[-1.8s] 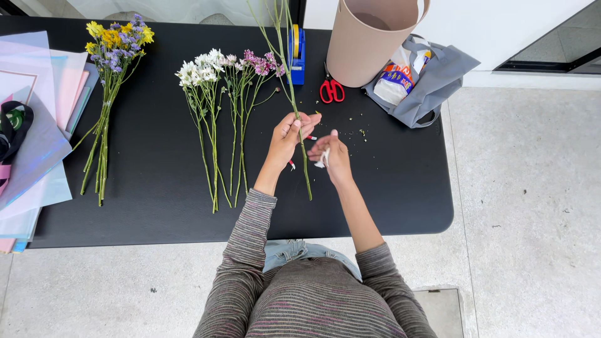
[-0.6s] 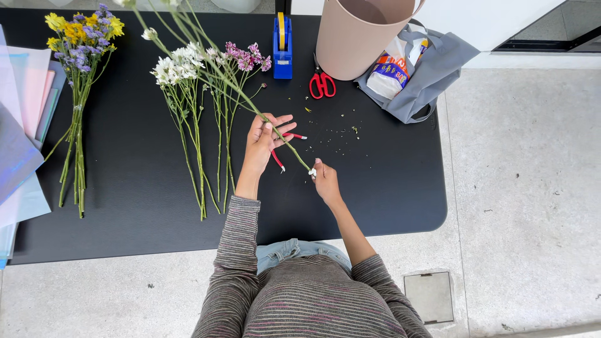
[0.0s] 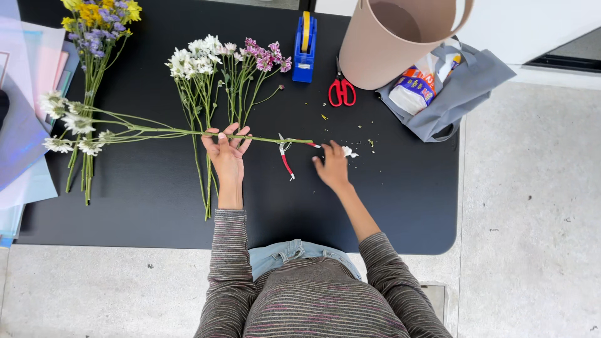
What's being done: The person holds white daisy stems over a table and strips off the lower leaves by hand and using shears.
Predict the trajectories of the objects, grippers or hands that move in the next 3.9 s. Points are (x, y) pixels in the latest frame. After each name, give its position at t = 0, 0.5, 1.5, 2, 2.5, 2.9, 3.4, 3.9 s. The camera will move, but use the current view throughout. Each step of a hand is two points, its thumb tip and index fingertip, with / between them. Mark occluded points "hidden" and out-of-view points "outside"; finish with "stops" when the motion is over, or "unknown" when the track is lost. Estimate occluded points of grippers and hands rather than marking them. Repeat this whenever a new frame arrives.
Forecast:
white daisy stem: (174, 132) (131, 144) (146, 100) (162, 85) (170, 85) (170, 89) (173, 84) (176, 86)
red-handled pruning shears: (289, 153) (282, 157) (286, 192) (295, 193) (302, 190) (304, 186) stops
left hand: (219, 133)/(217, 131) (189, 144)/(184, 141) (217, 147)/(219, 130) (265, 155)/(267, 151) (270, 146)/(271, 142) (268, 142)/(268, 138) stops
right hand: (316, 158)/(323, 146) (278, 172)/(296, 153) (279, 189)/(282, 181) (290, 190)/(294, 181) (297, 188)/(302, 185) (295, 188)/(303, 183) (298, 185)/(302, 180) (300, 182)/(303, 179)

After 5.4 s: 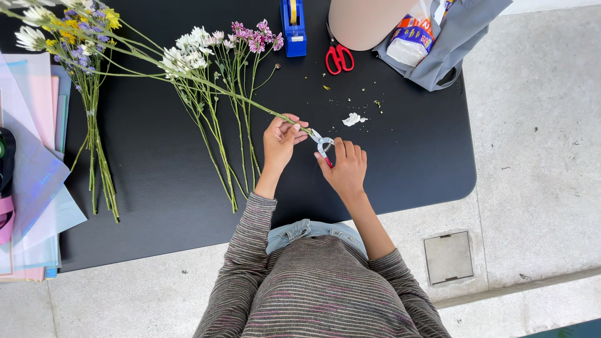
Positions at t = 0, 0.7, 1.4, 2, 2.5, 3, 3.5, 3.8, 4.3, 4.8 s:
white daisy stem: (178, 73) (182, 72) (302, 62) (332, 61) (344, 62) (330, 48) (311, 63) (304, 72) (302, 73) (272, 73)
red-handled pruning shears: (324, 147) (331, 144) (322, 125) (323, 120) (324, 122) (327, 115) (325, 106) (317, 114) (319, 120) (316, 132)
left hand: (298, 124)/(298, 118) (301, 121)/(302, 116) (309, 136)/(312, 130) (287, 137)/(295, 129) (288, 140)/(297, 131) (289, 134)/(299, 131) (298, 137)/(299, 152) (298, 139)/(296, 159) (284, 112)/(286, 108) (293, 105)/(294, 100)
right hand: (316, 155)/(335, 140) (323, 150)/(338, 141) (310, 133)/(330, 112) (317, 127)/(330, 100) (322, 130)/(334, 109) (320, 121)/(330, 110) (315, 109)/(310, 98) (303, 115)/(304, 108) (307, 124)/(307, 117) (305, 134)/(304, 124)

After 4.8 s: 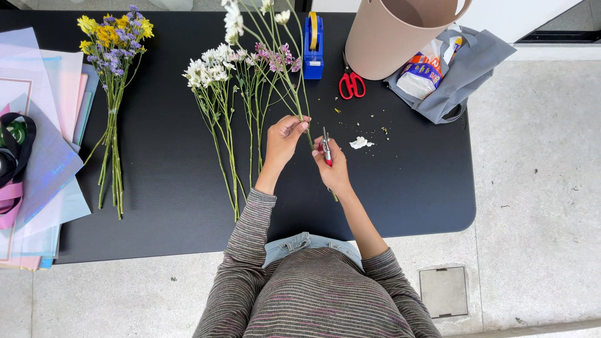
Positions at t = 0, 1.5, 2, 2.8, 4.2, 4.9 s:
white daisy stem: (293, 92) (186, 146) (174, 158) stops
white daisy stem: hidden hidden hidden (189, 116) (240, 151) (234, 151)
red-handled pruning shears: (326, 150) (286, 176) (264, 188) (282, 191) (339, 192) (341, 188)
left hand: (306, 123)/(308, 118) (196, 160)/(193, 160) (229, 167)/(221, 169) (213, 147)/(212, 146) (291, 157)/(283, 159) (283, 154)/(275, 154)
right hand: (314, 151)/(315, 142) (277, 179)/(278, 170) (254, 191)/(258, 181) (273, 191)/(276, 182) (355, 183)/(334, 182) (355, 179)/(334, 181)

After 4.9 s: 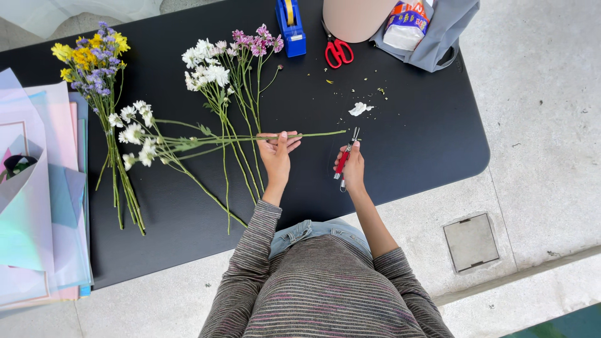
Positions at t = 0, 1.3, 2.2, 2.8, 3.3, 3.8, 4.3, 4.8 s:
white daisy stem: (235, 140) (164, 149) (185, 143) (181, 139) (179, 132) (207, 122) (222, 116) (180, 151)
red-handled pruning shears: (347, 155) (260, 175) (270, 181) (260, 178) (237, 167) (216, 146) (249, 133) (288, 161)
left hand: (283, 132)/(275, 134) (181, 177)/(183, 169) (194, 176)/(198, 168) (187, 176)/(186, 168) (184, 172)/(183, 166) (201, 176)/(201, 169) (210, 172)/(210, 165) (191, 176)/(194, 171)
right hand: (359, 142)/(339, 150) (258, 161)/(252, 165) (269, 168)/(264, 172) (258, 165)/(253, 167) (227, 170)/(239, 154) (206, 153)/(224, 126) (240, 140)/(260, 126) (282, 145)/(282, 152)

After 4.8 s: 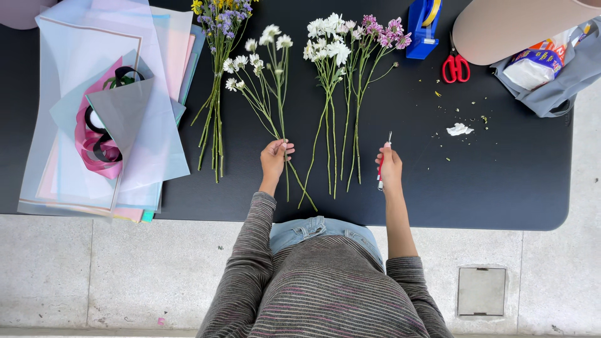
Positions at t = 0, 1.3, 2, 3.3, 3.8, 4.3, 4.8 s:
white daisy stem: (325, 111) (395, 89) (387, 68) (397, 67) (370, 89) (278, 118) (276, 121)
red-handled pruning shears: (384, 160) (411, 181) (449, 178) (460, 171) (403, 165) (345, 168) (354, 181)
left hand: (284, 144)/(287, 140) (381, 120)/(388, 115) (426, 99)/(425, 99) (439, 105)/(439, 104) (370, 126)/(377, 115) (290, 154)/(292, 147) (299, 145)/(298, 147)
right hand: (387, 143)/(378, 149) (415, 167)/(404, 169) (468, 167)/(439, 164) (472, 159)/(448, 169) (395, 161)/(394, 155) (336, 166)/(336, 161) (345, 173)/(347, 170)

